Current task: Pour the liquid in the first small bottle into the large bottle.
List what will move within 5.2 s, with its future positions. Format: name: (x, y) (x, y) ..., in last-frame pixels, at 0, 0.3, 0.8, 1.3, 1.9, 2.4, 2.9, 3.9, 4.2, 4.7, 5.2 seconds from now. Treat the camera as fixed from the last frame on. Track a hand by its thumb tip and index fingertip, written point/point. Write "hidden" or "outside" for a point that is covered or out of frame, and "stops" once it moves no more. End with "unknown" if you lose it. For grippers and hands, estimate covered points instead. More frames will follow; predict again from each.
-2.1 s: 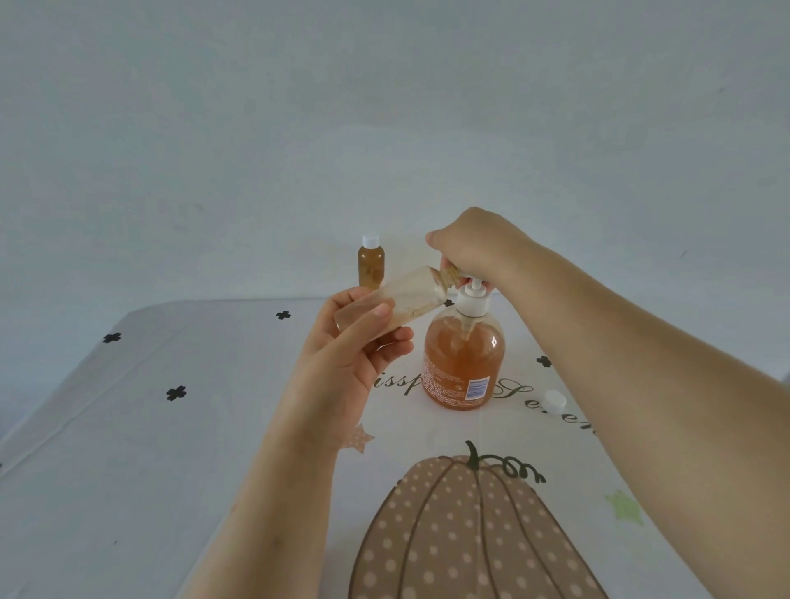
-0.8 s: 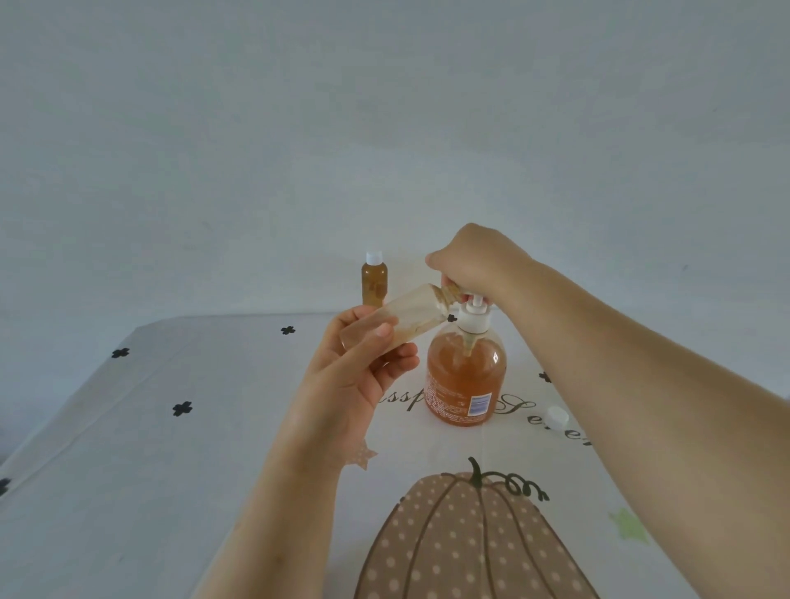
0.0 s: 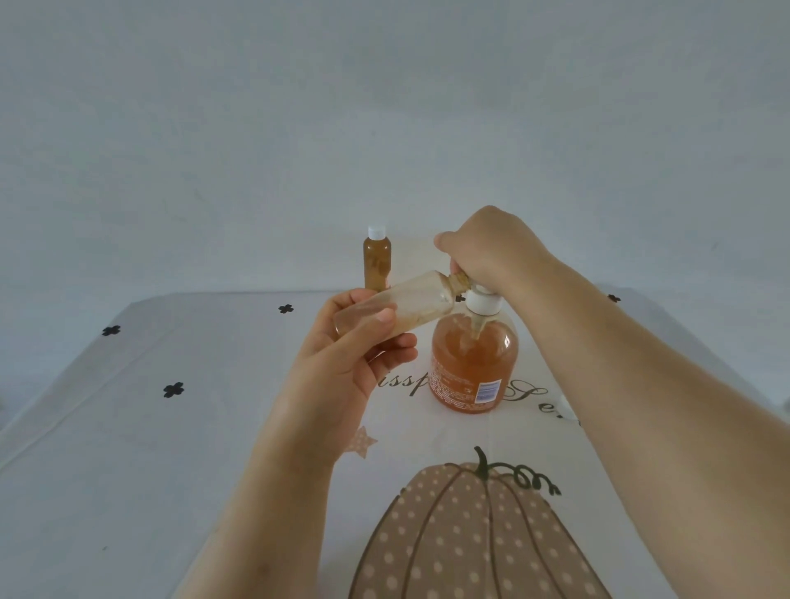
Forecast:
right hand: (451, 246)/(452, 266) (455, 238)/(451, 259) (463, 244)/(455, 264) (454, 247)/(452, 268) (458, 227)/(458, 251) (458, 239)/(452, 258) (458, 246)/(450, 265) (457, 244)/(457, 267) (455, 242)/(454, 266) (460, 246)/(455, 266) (451, 240)/(455, 262)

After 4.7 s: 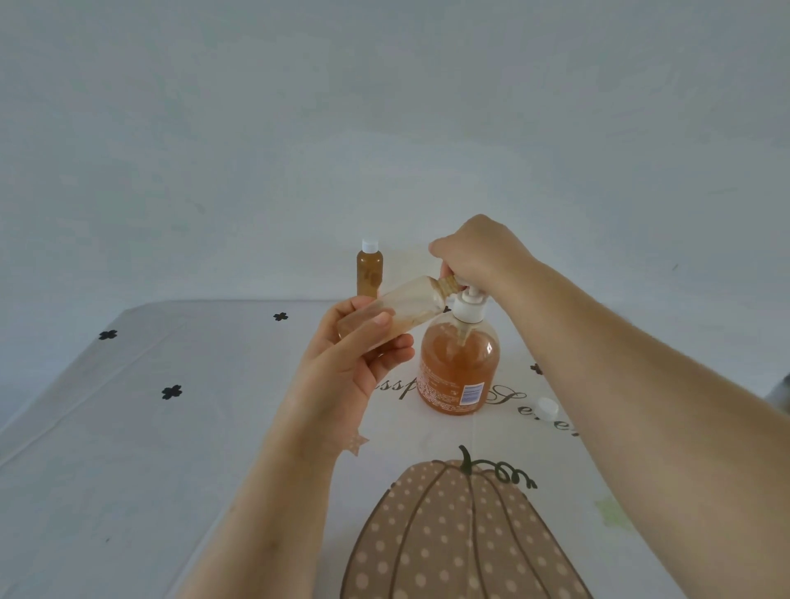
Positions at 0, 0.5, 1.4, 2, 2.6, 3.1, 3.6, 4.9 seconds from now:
left hand: (392, 319)/(382, 307) (390, 317)/(388, 304) (390, 316)/(384, 306) (384, 309)/(385, 308) (386, 316)/(385, 313) (396, 319)/(388, 308) (394, 324)/(384, 313) (406, 335)/(384, 312)
right hand: (448, 260)/(443, 278) (439, 255)/(443, 275) (446, 250)/(444, 270) (436, 236)/(445, 270) (427, 239)/(441, 276) (465, 259)/(451, 269) (461, 271)/(450, 274) (441, 249)/(449, 278)

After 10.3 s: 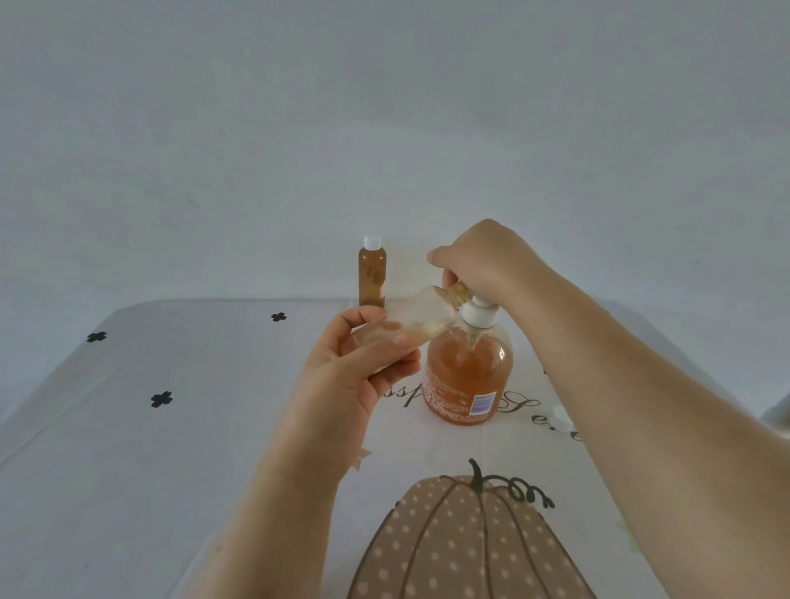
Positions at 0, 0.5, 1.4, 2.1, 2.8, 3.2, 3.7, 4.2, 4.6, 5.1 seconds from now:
left hand: (411, 343)/(392, 317) (409, 345)/(389, 318) (409, 340)/(394, 319) (408, 329)/(393, 314) (411, 334)/(394, 318) (405, 338)/(393, 324) (402, 326)/(400, 312) (401, 329)/(394, 317) stops
right hand: (442, 259)/(448, 275) (441, 263)/(446, 281) (444, 257)/(449, 282) (451, 248)/(451, 270) (448, 241)/(454, 273) (443, 248)/(448, 277) (454, 244)/(455, 266) (442, 246)/(449, 272) (444, 246)/(446, 279) (455, 248)/(454, 274)

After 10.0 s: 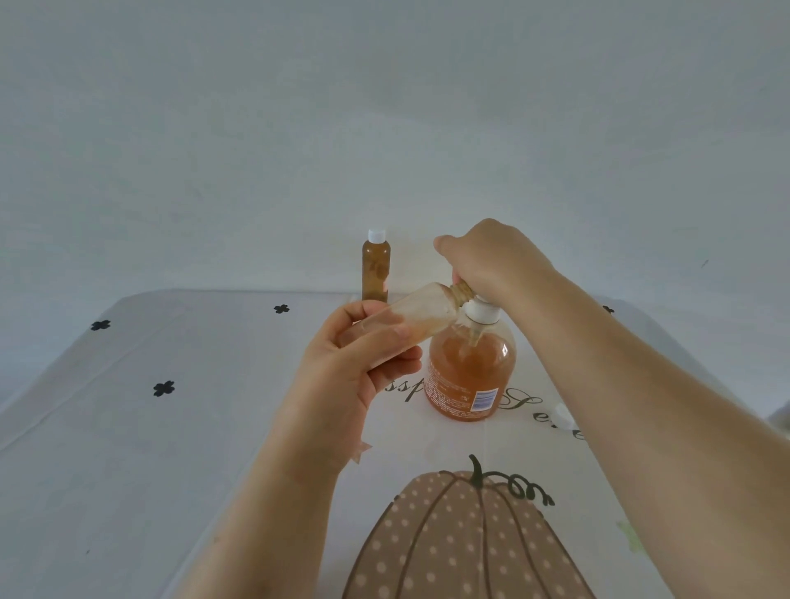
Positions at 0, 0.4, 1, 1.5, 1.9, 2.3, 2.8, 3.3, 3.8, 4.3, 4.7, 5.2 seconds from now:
right hand: (450, 243)/(454, 275) (453, 245)/(456, 275) (450, 235)/(460, 271) (432, 239)/(455, 275) (443, 237)/(456, 274) (452, 237)/(463, 270) (448, 253)/(453, 277) (453, 248)/(453, 274) (452, 241)/(459, 272) (438, 245)/(447, 283) (441, 244)/(449, 279) (449, 216)/(459, 267)

